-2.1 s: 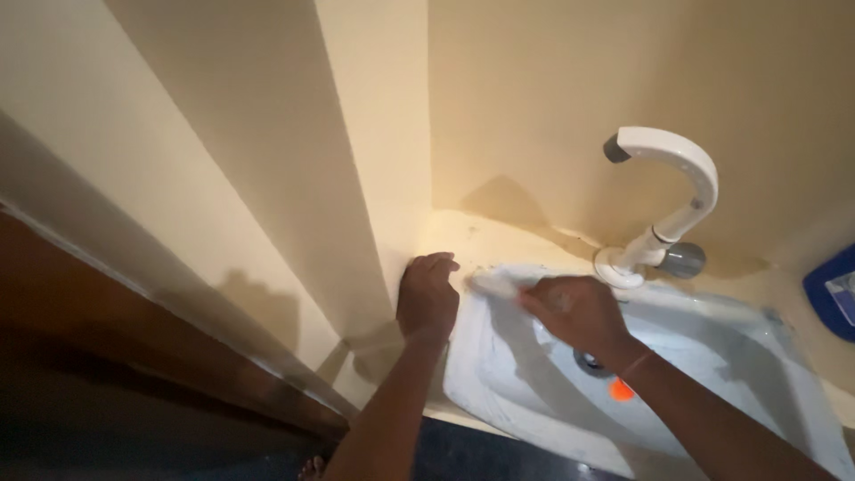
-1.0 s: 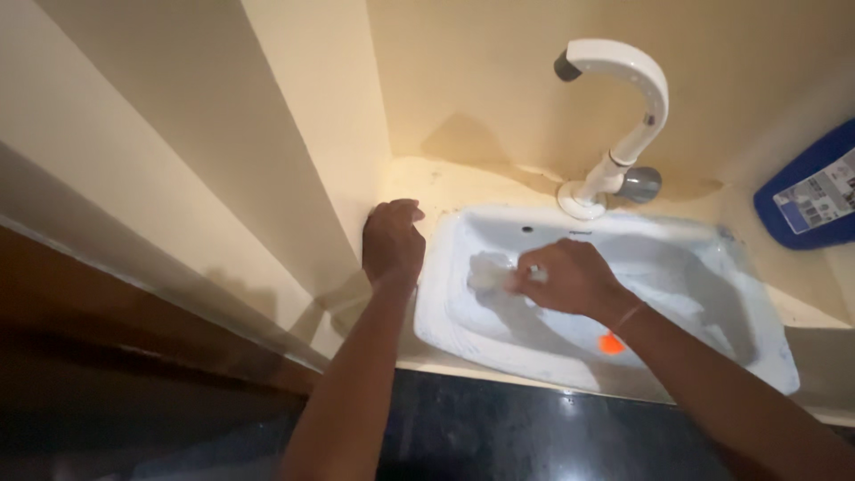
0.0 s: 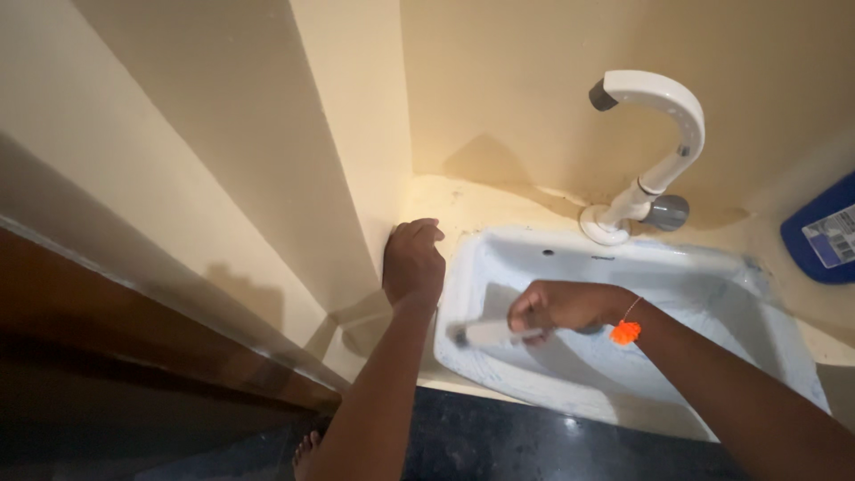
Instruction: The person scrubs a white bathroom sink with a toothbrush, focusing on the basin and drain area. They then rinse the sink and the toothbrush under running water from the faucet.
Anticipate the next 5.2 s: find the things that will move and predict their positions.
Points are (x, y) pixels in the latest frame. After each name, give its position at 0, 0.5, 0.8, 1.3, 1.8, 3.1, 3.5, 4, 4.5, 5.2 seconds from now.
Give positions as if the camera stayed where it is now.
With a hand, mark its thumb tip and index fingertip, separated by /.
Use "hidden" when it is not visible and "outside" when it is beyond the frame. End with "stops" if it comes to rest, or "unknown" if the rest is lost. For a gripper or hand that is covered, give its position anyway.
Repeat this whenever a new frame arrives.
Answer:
white scrubbing brush: (497, 333) (512, 278) (513, 271) (506, 269) (507, 341) (521, 330) (534, 303) (546, 313) (562, 345) (581, 355)
right hand: (513, 323)/(513, 332) (527, 288)/(535, 305) (533, 285)/(530, 297) (522, 279)/(517, 287) (532, 334)/(533, 347) (562, 335)/(554, 343) (558, 318)/(560, 331) (575, 330)/(573, 340) (608, 353)/(607, 348) (624, 355)/(601, 355)

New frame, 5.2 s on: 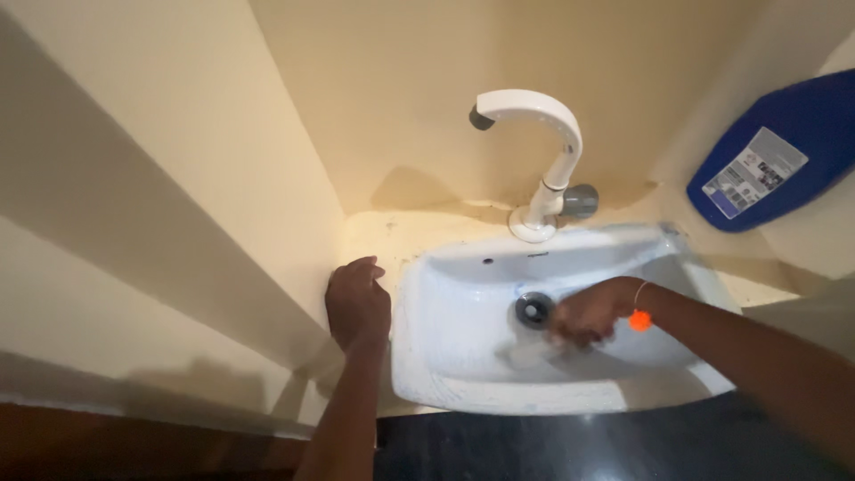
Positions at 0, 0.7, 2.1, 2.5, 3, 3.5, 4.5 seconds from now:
white scrubbing brush: (541, 350) (584, 312) (603, 285) (625, 340) (646, 340) (658, 339) (679, 334)
right hand: (578, 339)/(559, 344) (599, 324)/(604, 330) (611, 287)/(631, 291) (636, 328)/(635, 335) (666, 322)/(663, 332) (676, 323)/(670, 328) (700, 324)/(679, 324)

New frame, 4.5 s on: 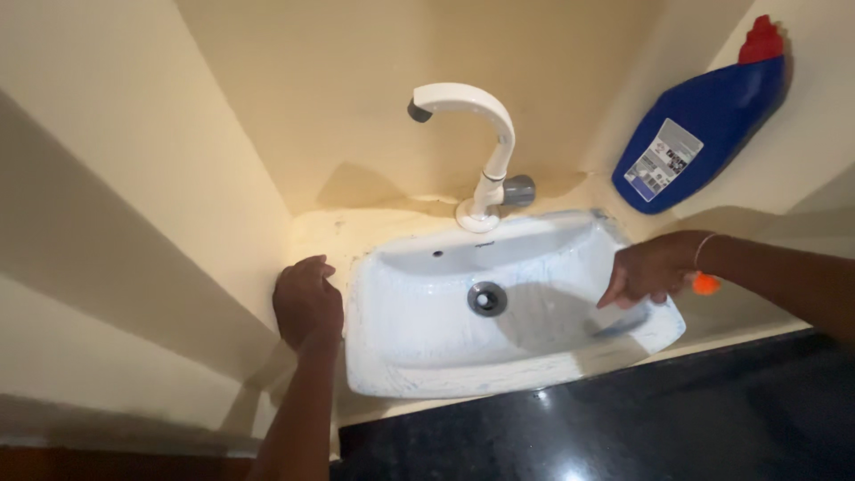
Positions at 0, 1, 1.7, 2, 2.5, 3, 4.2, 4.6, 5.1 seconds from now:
white scrubbing brush: (613, 314) (623, 302) (602, 235) (624, 310) (621, 311) (625, 281) (573, 283) (578, 251) (588, 246)
right hand: (630, 304)/(613, 304) (642, 287)/(627, 292) (614, 234)/(597, 229) (639, 294)/(629, 296) (629, 292)/(620, 297) (627, 279)/(624, 282) (590, 284)/(581, 286) (598, 251)/(584, 244) (601, 243)/(589, 236)

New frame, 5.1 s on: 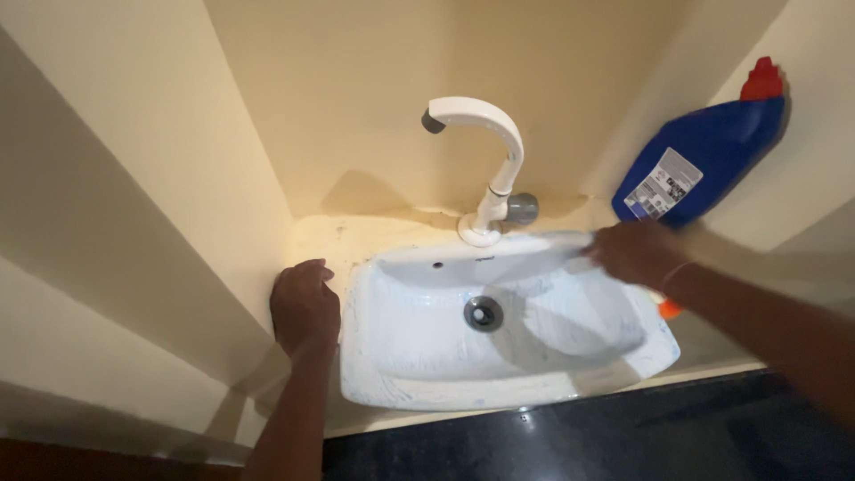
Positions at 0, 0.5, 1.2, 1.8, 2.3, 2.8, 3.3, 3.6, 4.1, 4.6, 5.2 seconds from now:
white scrubbing brush: (585, 263) (590, 273) (541, 301) (564, 347) (556, 345) (434, 302) (468, 298) (397, 264) (398, 267) (567, 250) (383, 317)
right hand: (598, 260)/(587, 253) (597, 273)/(582, 268) (548, 305)/(551, 309) (578, 339)/(566, 341) (571, 340)/(554, 339) (455, 307)/(445, 305) (477, 299)/(482, 292) (419, 276)/(413, 278) (427, 275)/(422, 273) (582, 259)/(580, 256) (389, 299)/(399, 313)

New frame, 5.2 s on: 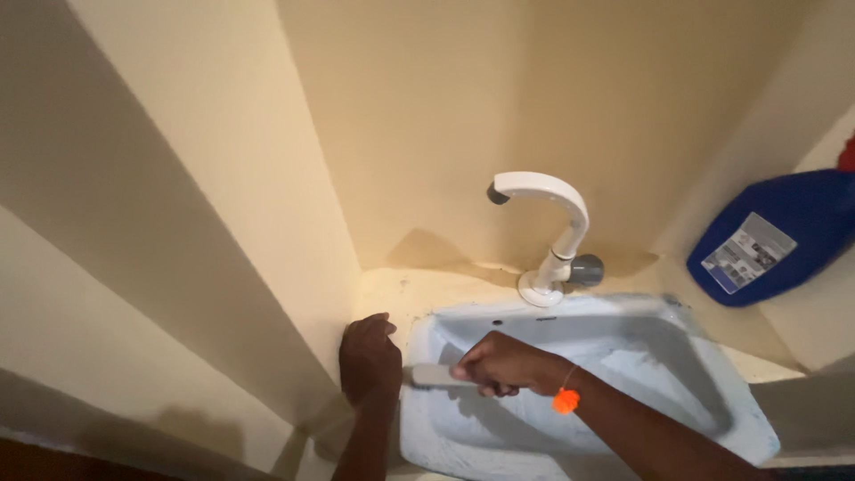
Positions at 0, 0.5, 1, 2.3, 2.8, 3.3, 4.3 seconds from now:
white scrubbing brush: (446, 375) (464, 373) (441, 353) (450, 393) (464, 395) (459, 390) (487, 421)
right hand: (453, 358)/(462, 372) (472, 378)/(476, 389) (450, 366)/(453, 370) (467, 399)/(464, 404) (480, 388)/(481, 395) (476, 384)/(475, 393) (498, 404)/(499, 413)

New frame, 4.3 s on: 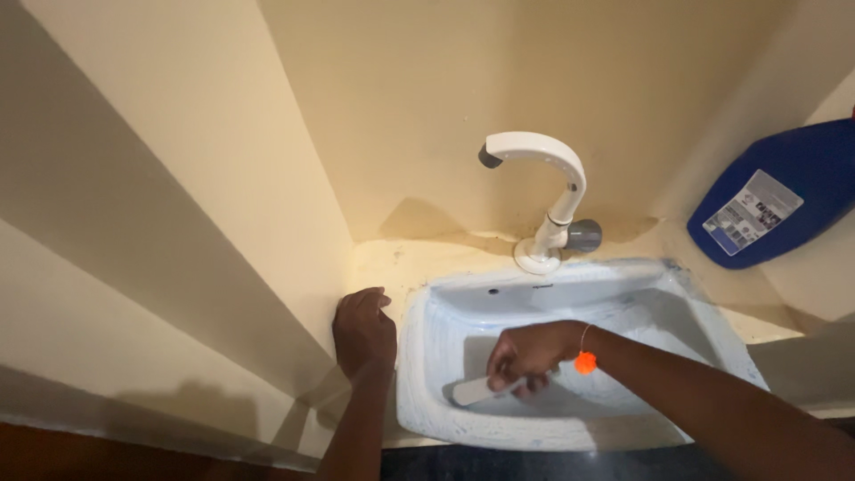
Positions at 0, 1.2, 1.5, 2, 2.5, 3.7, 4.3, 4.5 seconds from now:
white scrubbing brush: (486, 387) (485, 359) (504, 364) (553, 379) (542, 322) (581, 375) (610, 376) (603, 338)
right hand: (496, 371)/(498, 379) (513, 352)/(511, 359) (530, 345)/(525, 357) (550, 375)/(572, 377) (543, 326)/(563, 332) (592, 373)/(621, 376) (612, 377)/(607, 378) (610, 349)/(607, 355)

